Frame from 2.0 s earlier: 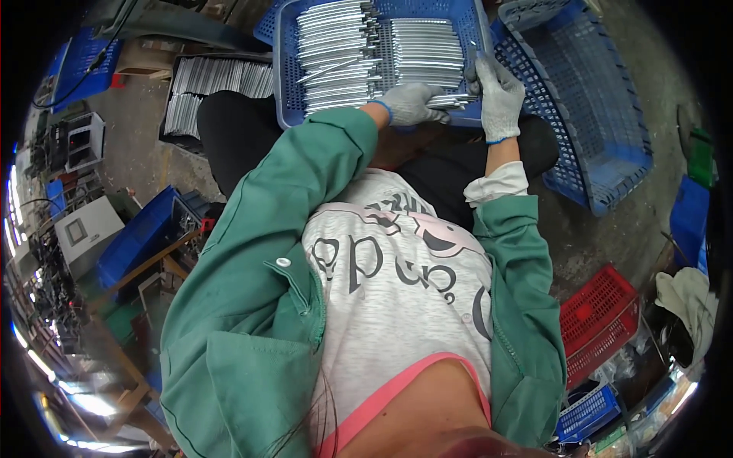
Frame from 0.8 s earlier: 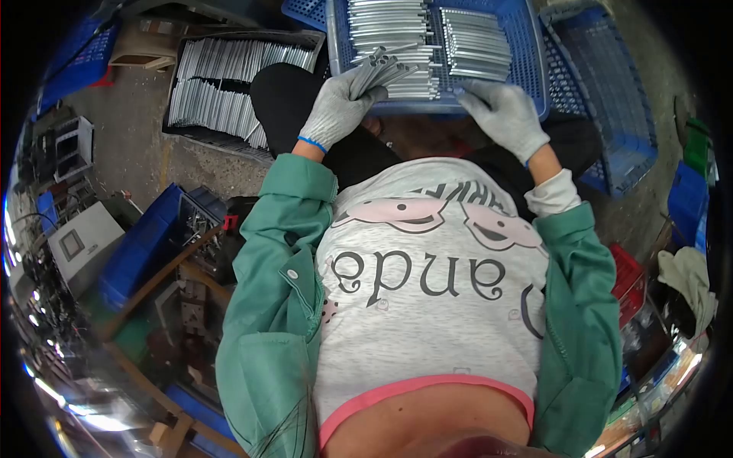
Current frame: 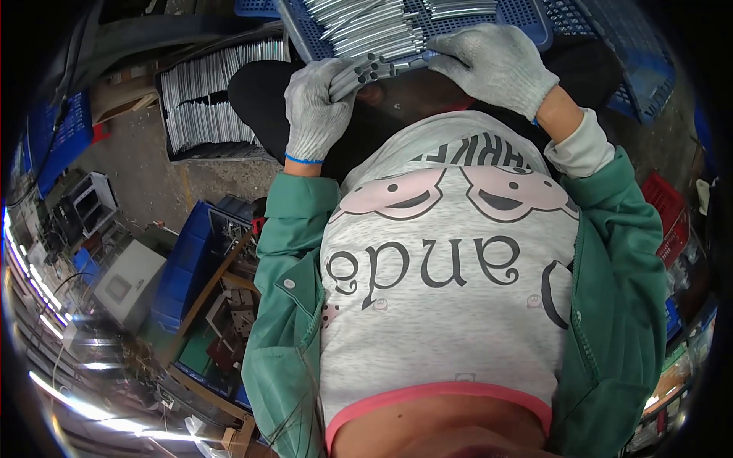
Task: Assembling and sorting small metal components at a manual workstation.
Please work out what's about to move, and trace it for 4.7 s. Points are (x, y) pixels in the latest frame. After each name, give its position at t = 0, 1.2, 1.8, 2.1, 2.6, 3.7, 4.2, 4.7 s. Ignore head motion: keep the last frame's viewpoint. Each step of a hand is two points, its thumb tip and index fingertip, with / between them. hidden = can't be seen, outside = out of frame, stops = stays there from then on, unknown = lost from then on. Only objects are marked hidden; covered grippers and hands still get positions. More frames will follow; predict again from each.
bundle of silver metal tubes: (357, 74) (368, 66) (371, 43) (367, 44) (370, 49) (374, 47) (379, 38) (376, 43)
blue deburring tool: (429, 55) (438, 44) (453, 41) (446, 47) (442, 57) (447, 43) (457, 39) (446, 44)
left hand: (354, 85)/(351, 66) (358, 72)/(362, 51) (364, 59)/(366, 42) (372, 64)/(376, 46) (379, 71)/(378, 53) (377, 63)/(373, 47) (380, 52)/(378, 38) (384, 57)/(386, 45)
right hand: (438, 60)/(436, 45) (442, 50)/(442, 43) (458, 44)/(464, 35) (452, 52)/(455, 43) (452, 56)/(455, 47) (455, 49)/(455, 43) (465, 44)/(467, 39) (453, 50)/(454, 38)

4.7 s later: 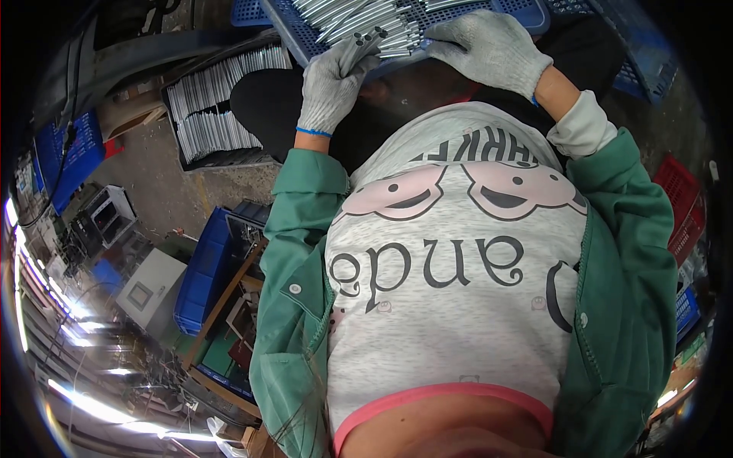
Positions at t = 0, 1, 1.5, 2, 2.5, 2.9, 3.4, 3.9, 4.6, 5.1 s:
bundle of silver metal tubes: (360, 49) (366, 56) (350, 48) (241, 110) (224, 192) (231, 212) (234, 216) (239, 199) (246, 208) (248, 212)
blue deburring tool: (427, 42) (426, 47) (417, 39) (317, 75) (239, 180) (239, 194) (240, 187) (243, 183) (242, 193) (252, 201)
left hand: (369, 63)/(370, 50) (364, 73)/(364, 54) (336, 64)/(335, 46) (258, 123)/(252, 109) (233, 203)/(229, 200) (232, 216)/(232, 214) (236, 215)/(231, 206) (250, 210)/(243, 200) (247, 215)/(248, 206) (249, 218)/(246, 208)
right hand: (434, 48)/(436, 35) (436, 50)/(442, 42) (418, 43)/(425, 29) (327, 79)/(326, 58) (241, 182)/(243, 166) (240, 199)/(240, 182) (245, 196)/(250, 181) (242, 191)/(245, 174) (246, 199)/(244, 184) (249, 203)/(253, 189)

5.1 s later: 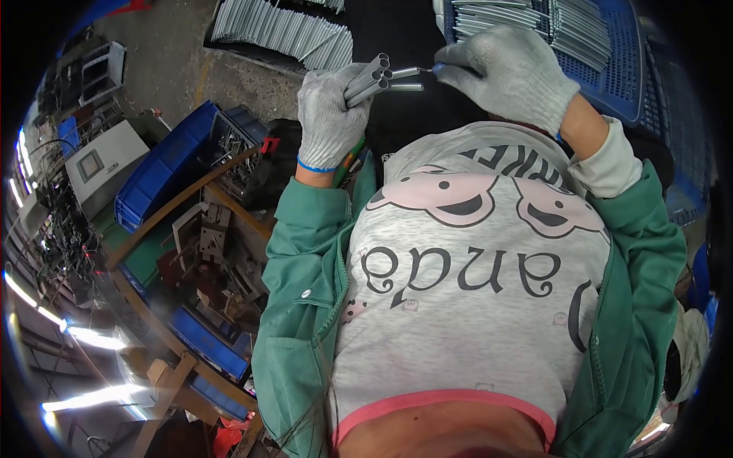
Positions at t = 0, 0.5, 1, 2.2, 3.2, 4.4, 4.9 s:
bundle of silver metal tubes: (370, 81) (383, 78) (538, 18) (367, 43) (379, 65) (385, 88) (389, 86)
blue deburring tool: (439, 69) (452, 66) (609, 17) (465, 41) (461, 70) (456, 55) (468, 70)
left hand: (362, 89)/(373, 75) (376, 80)/(389, 65) (518, 17)/(521, 7) (367, 65)/(379, 53) (385, 74)/(384, 59) (380, 95)/(390, 74) (384, 95)/(396, 74)
right hand: (442, 67)/(444, 58) (463, 69)/(459, 63) (610, 29)/(606, 30) (477, 50)/(470, 32) (469, 71)/(465, 58) (466, 80)/(463, 67) (477, 79)/(471, 61)

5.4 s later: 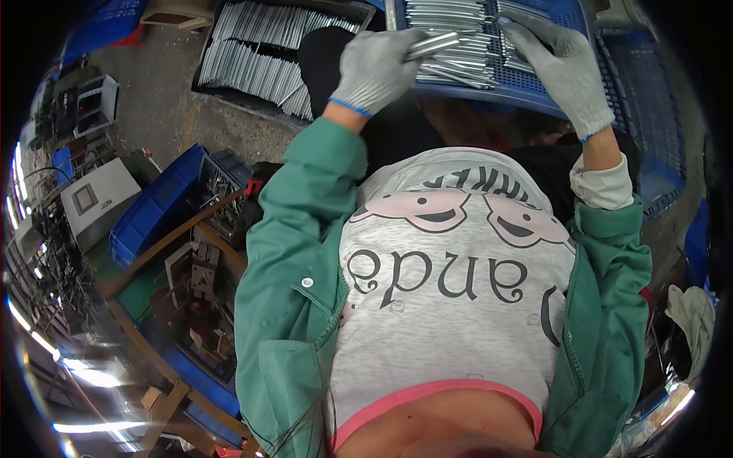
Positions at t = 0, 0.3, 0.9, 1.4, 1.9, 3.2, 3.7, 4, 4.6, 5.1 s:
bundle of silver metal tubes: (426, 47) (447, 52) (349, 82) (360, 94) (358, 101) (355, 119) (358, 124) (362, 120) (370, 137) (373, 142)
blue deburring tool: (504, 22) (517, 35) (416, 76) (413, 82) (412, 92) (393, 97) (399, 109) (405, 94) (398, 107) (392, 109)
left hand: (413, 53)/(419, 41) (440, 53)/(446, 40) (350, 98)/(355, 84) (356, 106)/(364, 92) (354, 112)/(361, 98) (343, 124)/(356, 115) (349, 125)/(359, 119) (357, 125)/(358, 118) (365, 132)/(359, 122) (363, 136)/(358, 125)
right hand: (504, 37)/(502, 26) (516, 42)/(515, 29) (423, 86)/(424, 71) (421, 92)/(421, 83) (418, 98)/(421, 91) (398, 106)/(398, 94) (403, 107)/(403, 97) (412, 101)/(409, 89) (404, 109)/(398, 93) (402, 118)/(399, 105)

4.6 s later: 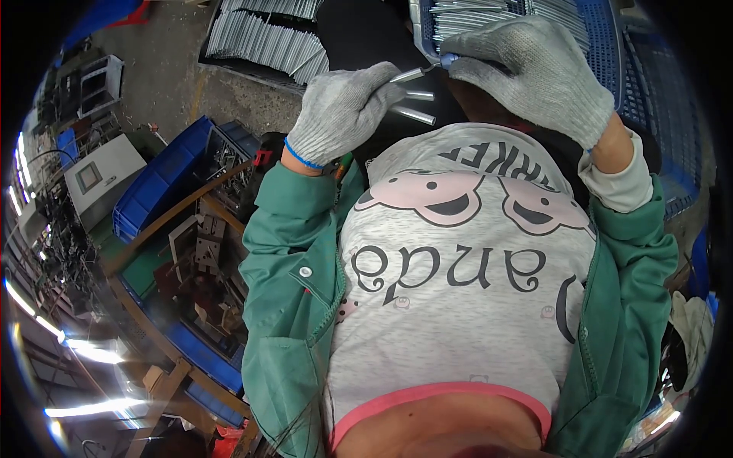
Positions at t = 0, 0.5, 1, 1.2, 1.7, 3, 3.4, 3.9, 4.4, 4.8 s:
bundle of silver metal tubes: (404, 95) (406, 103) (410, 101) (430, 90) (498, 86) (574, 36) hidden hidden hidden hidden
bundle of silver metal tubes: hidden hidden hidden hidden hidden hidden hidden hidden (627, 82) (639, 90)
blue deburring tool: (447, 61) (437, 63) (448, 74) (474, 66) (547, 62) (674, 137) (681, 137) (691, 151) (687, 151) (684, 150)
left hand: (399, 88)/(391, 78) (395, 94)/(388, 82) (401, 91)/(393, 77) (421, 82)/(411, 69) (492, 76)/(482, 69) (576, 33)/(577, 10) (616, 57)/(617, 45) (631, 64)/(635, 58) (632, 91)/(624, 69) (647, 108)/(632, 87)
right hand: (454, 63)/(446, 45) (450, 74)/(445, 61) (457, 76)/(457, 68) (486, 78)/(475, 72) (559, 76)/(552, 63) (678, 145)/(674, 139) (683, 143)/(678, 134) (692, 157)/(689, 141) unknown

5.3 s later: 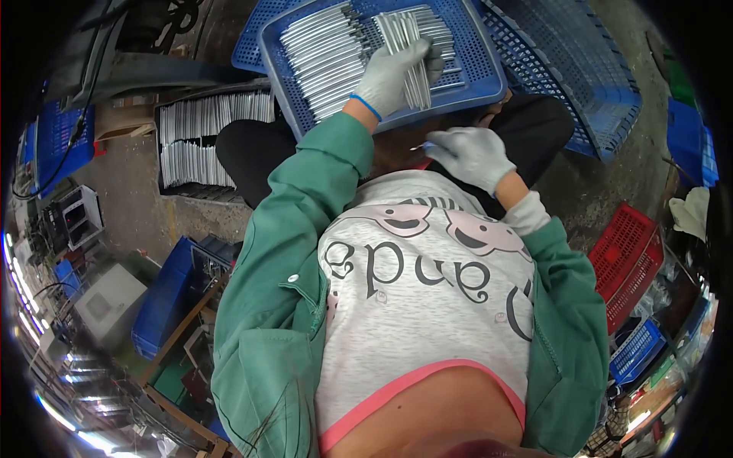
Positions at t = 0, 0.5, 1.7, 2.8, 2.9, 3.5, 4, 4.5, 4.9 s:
bundle of silver metal tubes: (407, 60) (322, 118) (336, 154) (346, 125) (348, 118) (337, 117) (338, 128) (339, 132) (339, 138)
blue deburring tool: (427, 145) (357, 175) (383, 144) (399, 120) (401, 119) (400, 123) (394, 130) stops
left hand: (429, 51)/(435, 53) (337, 116)/(344, 105) (333, 159)/(337, 139) (334, 135)/(336, 121) (334, 130)/(335, 115) (343, 131)/(338, 120) (345, 140)/(339, 130) (346, 144)/(342, 132) (338, 146)/(342, 129)
right hand: (434, 145)/(434, 135) (364, 174)/(375, 165) (393, 143)/(396, 133) (402, 126)/(409, 119) (405, 126)/(412, 121) (406, 132)/(408, 120) (403, 135)/(403, 124) (402, 134)/(405, 126) (405, 133)/(409, 131)

